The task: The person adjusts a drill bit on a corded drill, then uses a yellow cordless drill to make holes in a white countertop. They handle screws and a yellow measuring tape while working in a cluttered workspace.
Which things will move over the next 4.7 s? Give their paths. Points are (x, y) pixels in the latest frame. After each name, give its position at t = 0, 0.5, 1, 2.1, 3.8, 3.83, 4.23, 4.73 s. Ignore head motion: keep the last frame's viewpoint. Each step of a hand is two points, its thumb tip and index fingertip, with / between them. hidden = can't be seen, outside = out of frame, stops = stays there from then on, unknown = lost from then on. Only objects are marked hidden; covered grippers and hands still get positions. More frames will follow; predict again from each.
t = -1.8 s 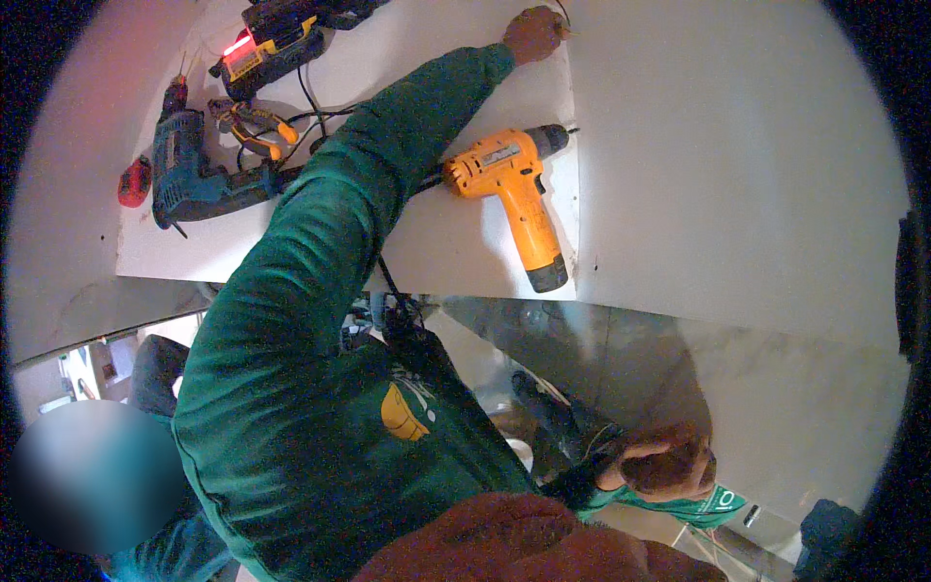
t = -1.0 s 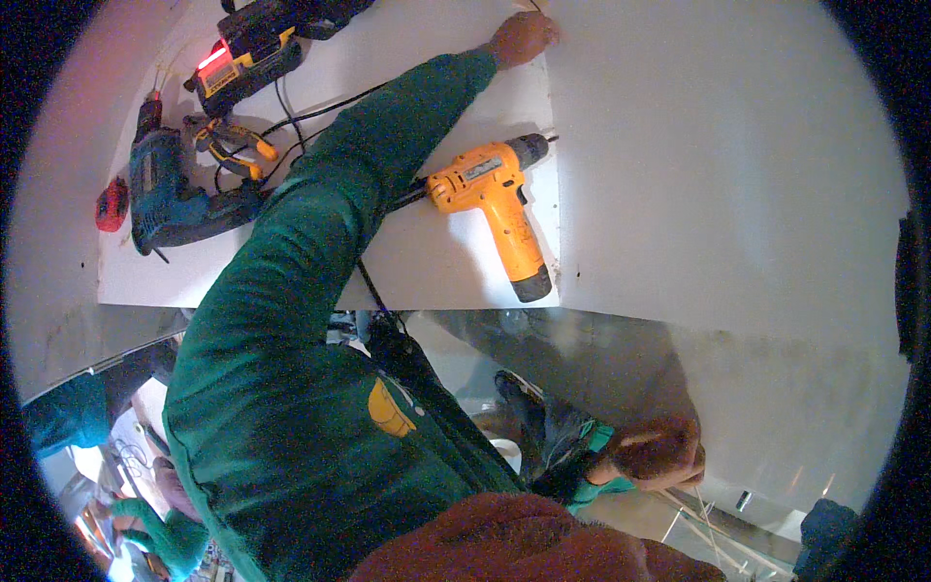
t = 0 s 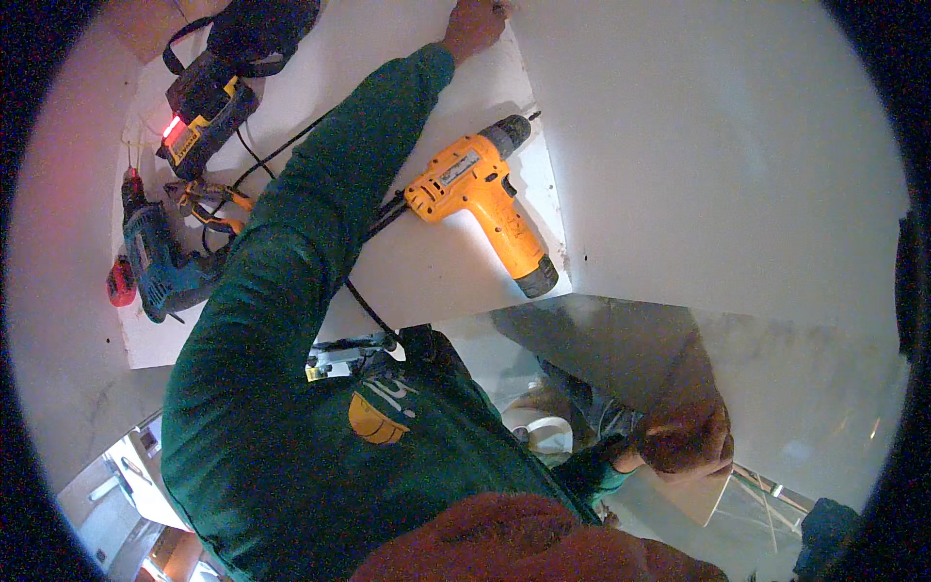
left hand: (503, 7)/(504, 8) (522, 25)/(515, 20) (495, 10)/outside (452, 41)/(449, 26) (507, 10)/(523, 9) (506, 9)/(522, 8) (500, 2)/outside (424, 25)/(419, 12)
right hand: (693, 412)/(716, 412) (702, 409)/(724, 408) (708, 401)/(728, 403) (695, 398)/(715, 396) (697, 413)/(714, 412) (698, 412)/(715, 411) (700, 400)/(716, 399) (603, 356)/(652, 334)

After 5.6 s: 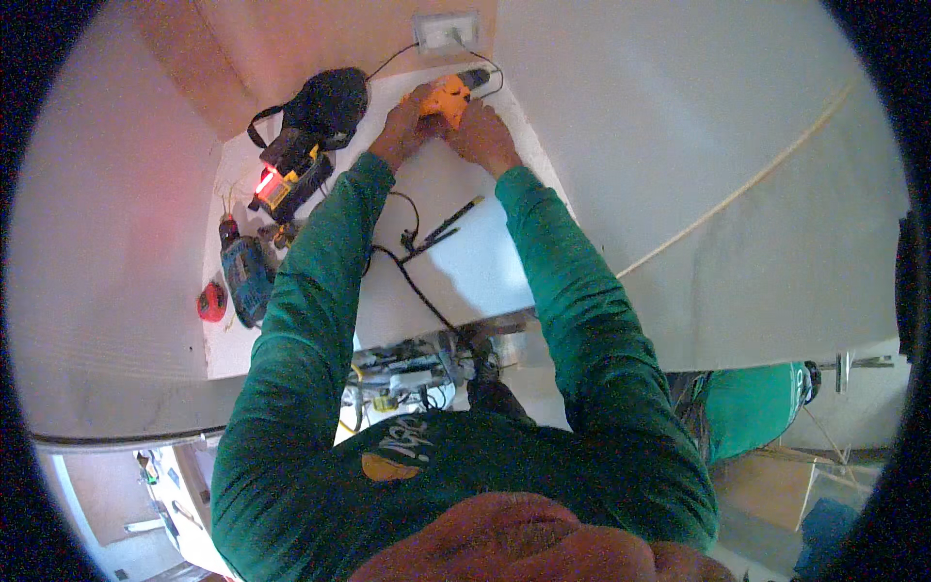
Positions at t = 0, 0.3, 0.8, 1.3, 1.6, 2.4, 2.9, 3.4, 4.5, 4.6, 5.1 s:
yellow cordless drill: (451, 99) (467, 98) (479, 97) (470, 92) (463, 86) (461, 106) (469, 110) (468, 108) (475, 108) (475, 106) (475, 100)
left hand: (442, 102)/(443, 85) (463, 116)/(461, 83) (470, 113)/(463, 77) (460, 101)/(467, 90) (461, 82)/(461, 85) (454, 67)/(460, 90) (461, 65)/(456, 90) (457, 62)/(448, 86) (456, 54)/(460, 59) (460, 47)/(462, 60) (465, 77)/(456, 90)
right hand: (447, 129)/(467, 111) (457, 126)/(489, 108) (460, 126)/(475, 106) (448, 113)/(467, 104) (428, 113)/(469, 116) (446, 118)/(453, 118) (449, 116)/(485, 108) (450, 115)/(484, 107) (460, 105)/(483, 98) (457, 100)/(474, 99) (475, 126)/(484, 117)

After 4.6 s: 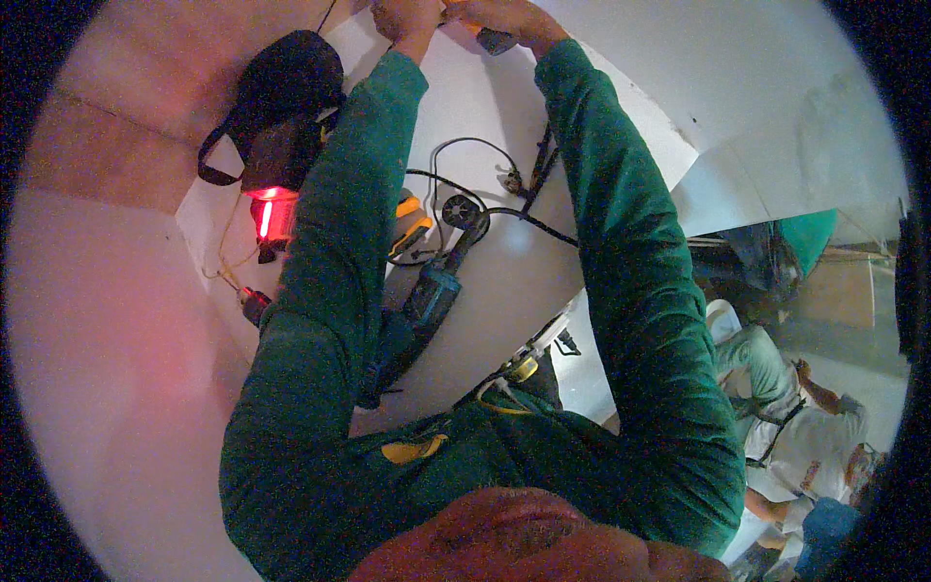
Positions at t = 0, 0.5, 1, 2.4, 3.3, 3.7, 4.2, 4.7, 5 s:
yellow cordless drill: (463, 12) (456, 6) outside (437, 4) (533, 7) (674, 195) (590, 132) (529, 141) (526, 135)
left hand: outside outside/(412, 10) outside outside/(377, 2) (357, 3)/(358, 0) (374, 21)/(376, 10) outside outside outside/(472, 1)
right hand: (439, 12)/(448, 7) (473, 33)/(469, 22) outside (433, 33)/(456, 22) (547, 44)/outside (650, 238)/(666, 173) (627, 170)/(633, 124) (578, 165)/(573, 119) (573, 160)/(566, 112)

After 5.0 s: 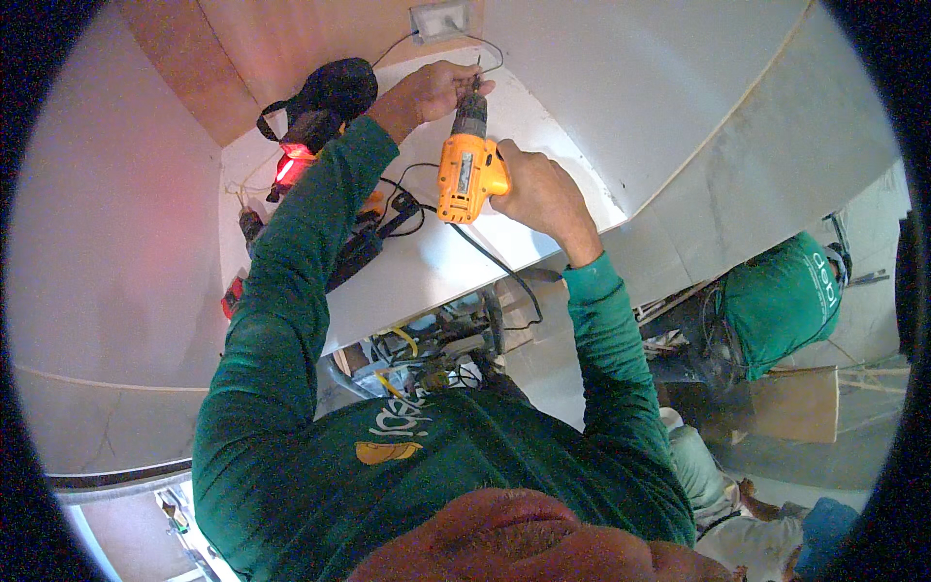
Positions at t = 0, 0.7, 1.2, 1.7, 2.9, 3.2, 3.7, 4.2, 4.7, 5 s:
yellow cordless drill: (470, 167) (466, 168) (458, 152) (451, 99) (442, 75) (440, 73) (437, 78) (438, 77) (440, 82) (439, 85)
small dark screw: (479, 64) (470, 71) (478, 63) (493, 69) (501, 56) hidden hidden hidden hidden hidden
left hand: (475, 67)/(479, 73) (472, 73)/(476, 89) (473, 66)/(474, 76) (495, 65)/(482, 72) (465, 46)/(457, 52) (411, 41)/(426, 50) (432, 88)/(436, 70) (428, 63)/(437, 61) (435, 72)/(439, 60) (436, 72)/(439, 58)
right hand: (500, 193)/(505, 159) (497, 192)/(499, 160) (483, 180)/(498, 153) (451, 125)/(465, 112) (427, 87)/(436, 81) (435, 86)/(434, 80) (421, 99)/(433, 87) (436, 88)/(443, 82) stops

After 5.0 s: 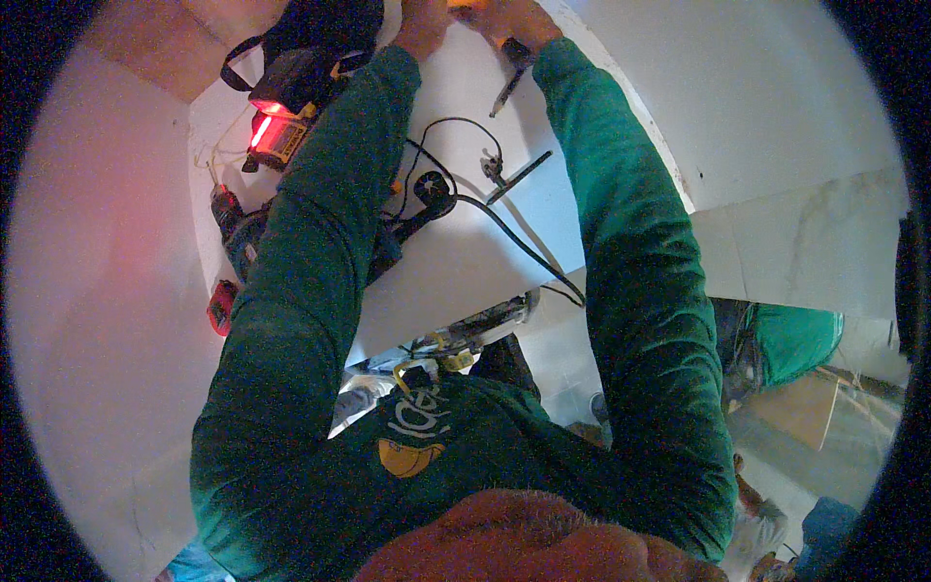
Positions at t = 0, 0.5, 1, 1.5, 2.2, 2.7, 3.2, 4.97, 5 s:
left hand: outside outside outside (457, 8)/outside (453, 11)/outside (470, 5)/outside (460, 6)/outside outside outside
right hand: (460, 12)/(470, 5) (459, 12)/(471, 7) (463, 12)/(474, 9) (470, 11)/(468, 6) outside (465, 20)/(488, 9) (467, 23)/(474, 15) (457, 23)/(475, 23) (462, 24)/(481, 23)

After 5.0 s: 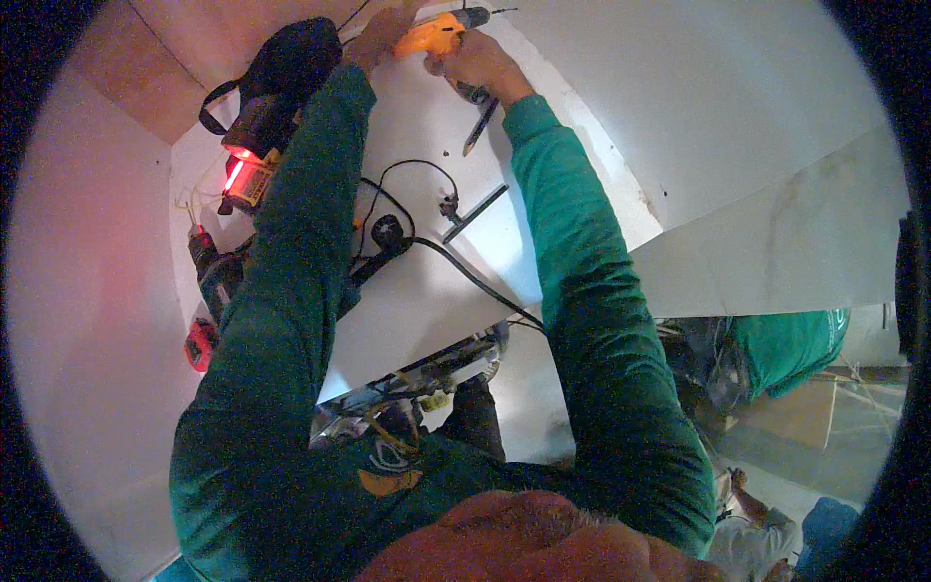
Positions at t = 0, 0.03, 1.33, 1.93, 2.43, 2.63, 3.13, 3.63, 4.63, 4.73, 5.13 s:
yellow cordless drill: (441, 36) (447, 35) (477, 84) (487, 82) (480, 80) (482, 79) (499, 79) (476, 20) (392, 297) (385, 429) (397, 549)
left hand: (431, 30)/(418, 14) (440, 30)/(424, 16) (419, 3)/(421, 21) (431, 6)/(430, 19) outside/(428, 9) (435, 2)/(428, 6) (450, 4)/(437, 2) outside (256, 291)/(268, 150) (319, 472)/(317, 312) (384, 580)/(367, 557)
right hand: (429, 63)/(448, 63) (434, 64)/(454, 63) (440, 58)/(457, 57) (454, 55)/(470, 55) (446, 52)/(458, 56) (443, 45)/(456, 49) (464, 46)/(476, 45) (456, 42)/(474, 7) (491, 327)/(429, 227) (489, 395)/(401, 337) (458, 526)/(388, 521)

